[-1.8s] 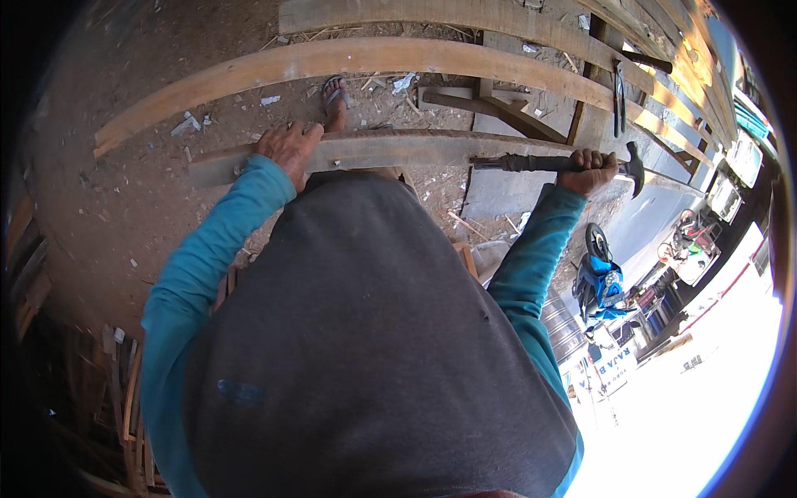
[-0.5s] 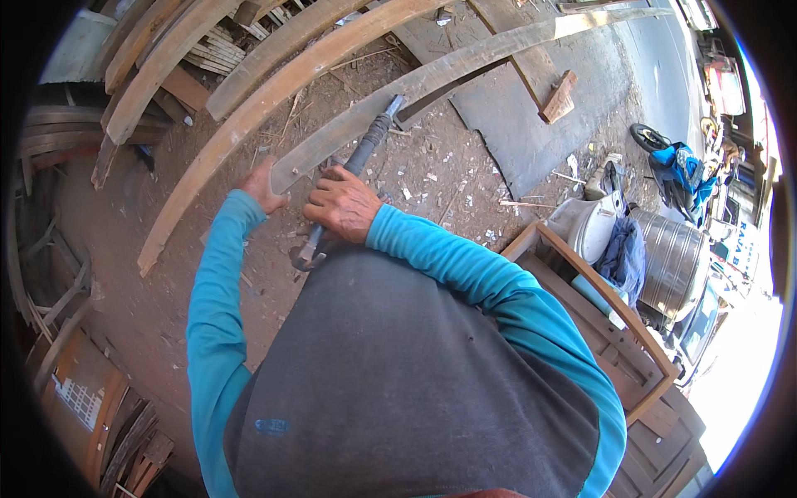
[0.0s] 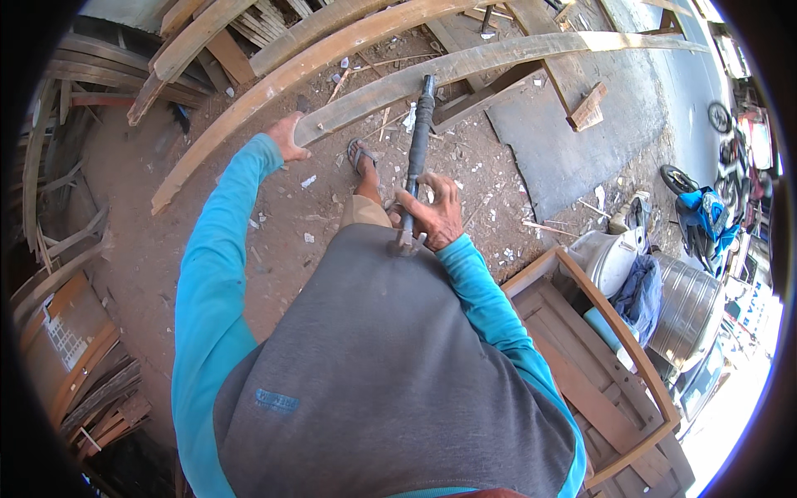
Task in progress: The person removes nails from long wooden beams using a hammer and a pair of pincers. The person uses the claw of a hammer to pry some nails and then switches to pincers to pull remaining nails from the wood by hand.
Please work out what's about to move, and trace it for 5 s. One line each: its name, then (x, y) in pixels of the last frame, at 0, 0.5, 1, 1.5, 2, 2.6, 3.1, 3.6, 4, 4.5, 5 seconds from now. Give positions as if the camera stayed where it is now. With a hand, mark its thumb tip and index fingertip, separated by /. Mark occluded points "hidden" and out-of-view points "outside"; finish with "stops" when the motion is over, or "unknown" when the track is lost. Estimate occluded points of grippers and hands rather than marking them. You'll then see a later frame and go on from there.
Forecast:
claw hammer with long wrapped handle: (416, 162) (429, 160) (454, 159) (493, 146) (519, 88) (445, 95) (344, 117) (354, 110) (365, 137) (390, 159) (435, 174)
long grey weathered wooden beam: (442, 68) (456, 63) (454, 67) (463, 70) (461, 76) (475, 70) (452, 80) (474, 61) (484, 58) (484, 58) (483, 73)
left hand: (306, 155)/(301, 119) (302, 155)/(296, 119) (298, 159)/(293, 126) (305, 166)/(299, 131) (302, 175)/(297, 142) (304, 169)/(295, 140) (312, 163)/(305, 134) (318, 139)/(325, 145) (331, 158)/(330, 169) (365, 193)/(362, 199) (366, 141)/(359, 97)
right hand: (401, 211)/(398, 195) (439, 229)/(428, 196) (479, 231)/(476, 197) (561, 167)/(557, 170) (579, 42)/(580, 49) (248, 58)/(228, 44) (284, 196)/(263, 185) (288, 194)/(274, 175) (307, 218)/(331, 183) (341, 250)/(358, 217) (430, 244)/(440, 230)

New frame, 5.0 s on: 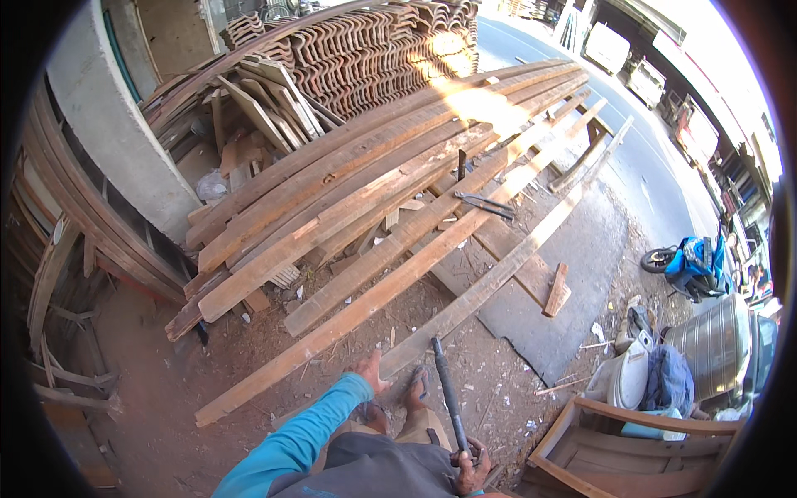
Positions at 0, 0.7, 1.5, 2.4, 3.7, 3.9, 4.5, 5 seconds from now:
claw hammer with long wrapped handle: (451, 401) (488, 318) (380, 337) (397, 384) (481, 378) (494, 350) (390, 290) (385, 376)
long grey weathered wooden beam: (467, 305) (469, 297) (469, 300) (450, 315) (449, 312) (454, 308) (434, 325) (447, 314)
left hand: (389, 385)/(376, 349) (380, 391)/(369, 367) (384, 390)/(375, 362) (391, 371)/(384, 355) (392, 374)/(382, 348) (387, 379)/(380, 354) (392, 379)/(381, 357) (400, 367)/(388, 346)
right hand: (460, 450)/(465, 437) (537, 269)/(536, 278) (306, 370)/(297, 342) (356, 453)/(352, 433) (531, 392)/(529, 395) (553, 327)/(548, 335) (325, 235)/(331, 223) (351, 448)/(333, 429)

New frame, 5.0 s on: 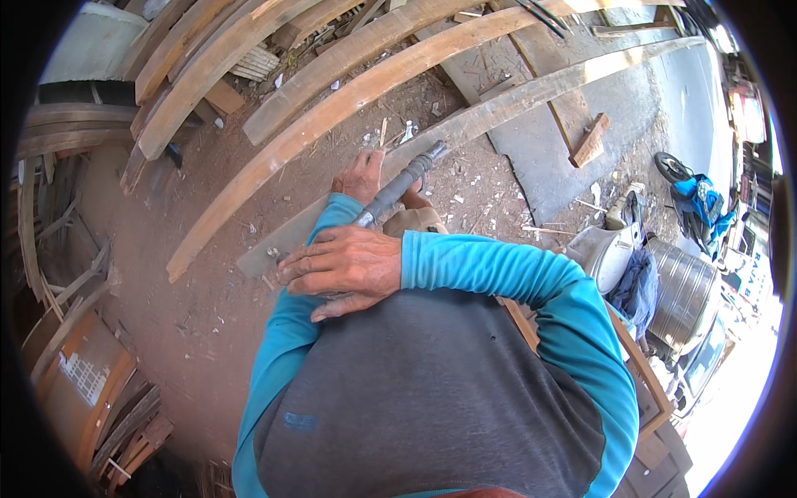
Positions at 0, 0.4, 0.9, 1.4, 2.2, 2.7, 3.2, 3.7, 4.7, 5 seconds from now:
claw hammer with long wrapped handle: (374, 209) (390, 213) (387, 224) (469, 215) (489, 66) (269, 203) (501, 112) (463, 21) (473, 38) (473, 38)
black metal pincers: (540, 15) (540, 15) (540, 15) (540, 15) (540, 15) (540, 15) (540, 15) (540, 15) (560, 23) (544, 140)
long grey weathered wooden beam: (467, 126) (472, 128) (470, 138) (470, 138) (476, 120) (465, 124) (492, 116) (487, 114) (481, 118) (547, 85)
left hand: (393, 181)/(382, 151) (395, 178)/(382, 153) (415, 220)/(416, 215) (413, 194)/(394, 165) (380, 189)/(372, 158) (382, 182)/(372, 157) (388, 179)/(376, 147) (385, 191)/(372, 154) (376, 195)/(368, 156) (381, 196)/(363, 154)
right hand: (323, 316)/(300, 290) (342, 322)/(335, 307) (393, 325)/(398, 275) (495, 291)/(493, 276) outside (253, 239)/(248, 219) outside outside (548, 40)/(543, 45) (522, 153)/(511, 151)

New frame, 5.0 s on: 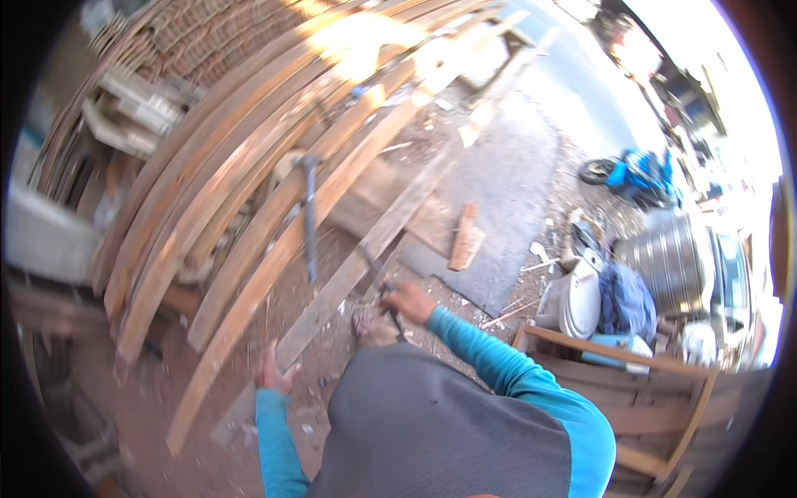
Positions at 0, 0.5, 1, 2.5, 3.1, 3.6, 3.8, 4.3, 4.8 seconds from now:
black metal pincers: (384, 286) (383, 370) (363, 359) (345, 404) (327, 404) (326, 397) (323, 395) (320, 389) (342, 384)
long grey weathered wooden beam: (392, 224) (387, 233) (383, 226) (344, 304) (343, 307) (341, 310) (340, 310) (334, 311) (341, 296)
left hand: (299, 365)/(275, 336) (268, 382)/(248, 360) (259, 367)/(240, 352) (277, 392)/(262, 372) (285, 396)/(266, 372) (287, 398)/(268, 375) (288, 399)/(271, 379) (278, 398)/(264, 379) (243, 396)/(228, 374)
right hand: (394, 294)/(389, 294) (372, 360)/(368, 351) (347, 342)/(346, 338) (388, 372)/(381, 359) (384, 366)/(377, 355) (384, 364)/(379, 371) (380, 370)/(379, 378) (365, 377)/(366, 385) (361, 372)/(361, 379)

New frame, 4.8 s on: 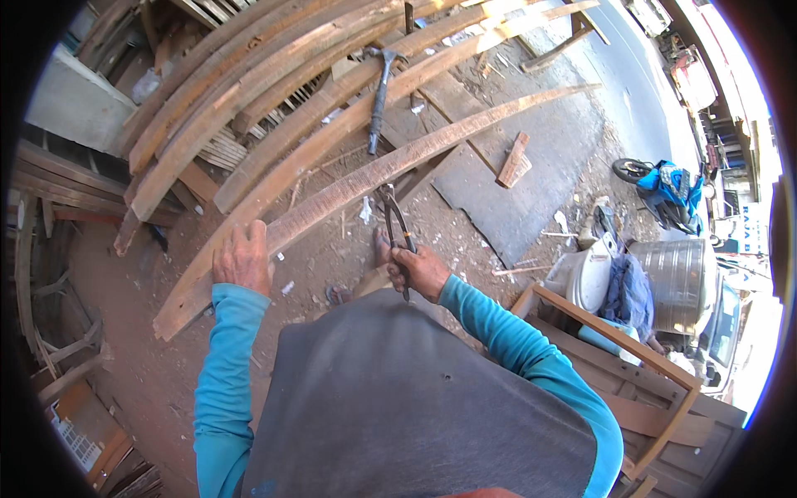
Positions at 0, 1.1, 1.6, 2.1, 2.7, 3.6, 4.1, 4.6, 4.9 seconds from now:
black metal pincers: (398, 234) (391, 228) (385, 224) (381, 253) (401, 267) (418, 262) stops
long grey weathered wooden beam: (405, 159) (407, 154) (397, 155) (412, 183) (425, 197) (404, 202) (401, 199) (406, 203) (406, 206)
left hand: (267, 264)/(260, 233) (200, 320)/(175, 281) (197, 290)/(179, 258) (242, 322)/(233, 298) (273, 344)/(264, 323) (278, 355)/(263, 328) (276, 356)/(262, 330) (278, 357)/(264, 330) (279, 359)/(271, 336)
right hand: (398, 256)/(395, 264) (388, 256)/(386, 262) (385, 248)/(383, 256) (380, 277)/(382, 276) (402, 287)/(402, 286) (432, 274)/(420, 265) (425, 272)/(419, 279) (422, 274)/(422, 283) (413, 280)/(417, 289)

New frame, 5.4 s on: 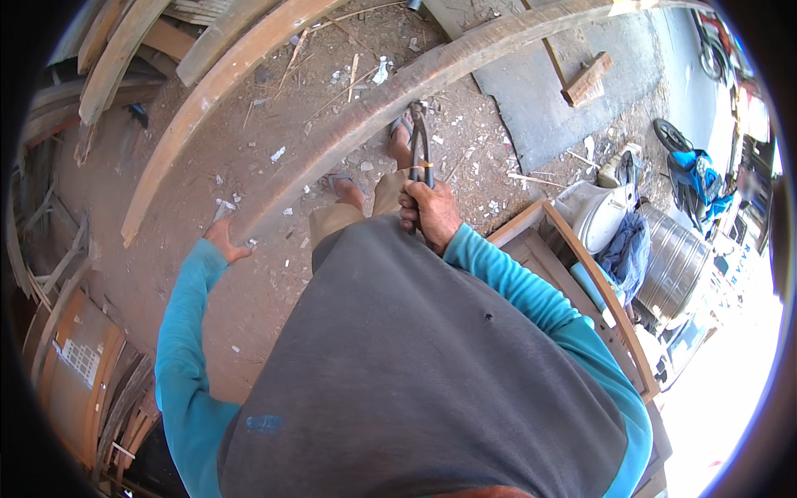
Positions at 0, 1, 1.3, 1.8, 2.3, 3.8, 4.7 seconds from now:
black metal pincers: (420, 158) (409, 163) (440, 160) (446, 157) (415, 159) (455, 170) (457, 123)
long grey weathered wooden beam: (430, 72) (430, 75) (434, 73) (436, 79) (429, 91) (440, 70) (440, 66)
left hand: (251, 254)/(245, 225) (251, 249)/(239, 220) (249, 251)/(237, 225) (249, 258)/(244, 233) (242, 254)/(234, 229) (245, 250)/(242, 228) (257, 237)/(246, 214)
right hand: (409, 187)/(411, 196) (394, 192)/(391, 183) (454, 183)/(436, 163) (454, 180)/(435, 169) (399, 174)/(394, 191) (464, 200)/(467, 172) (485, 151)/(484, 119)

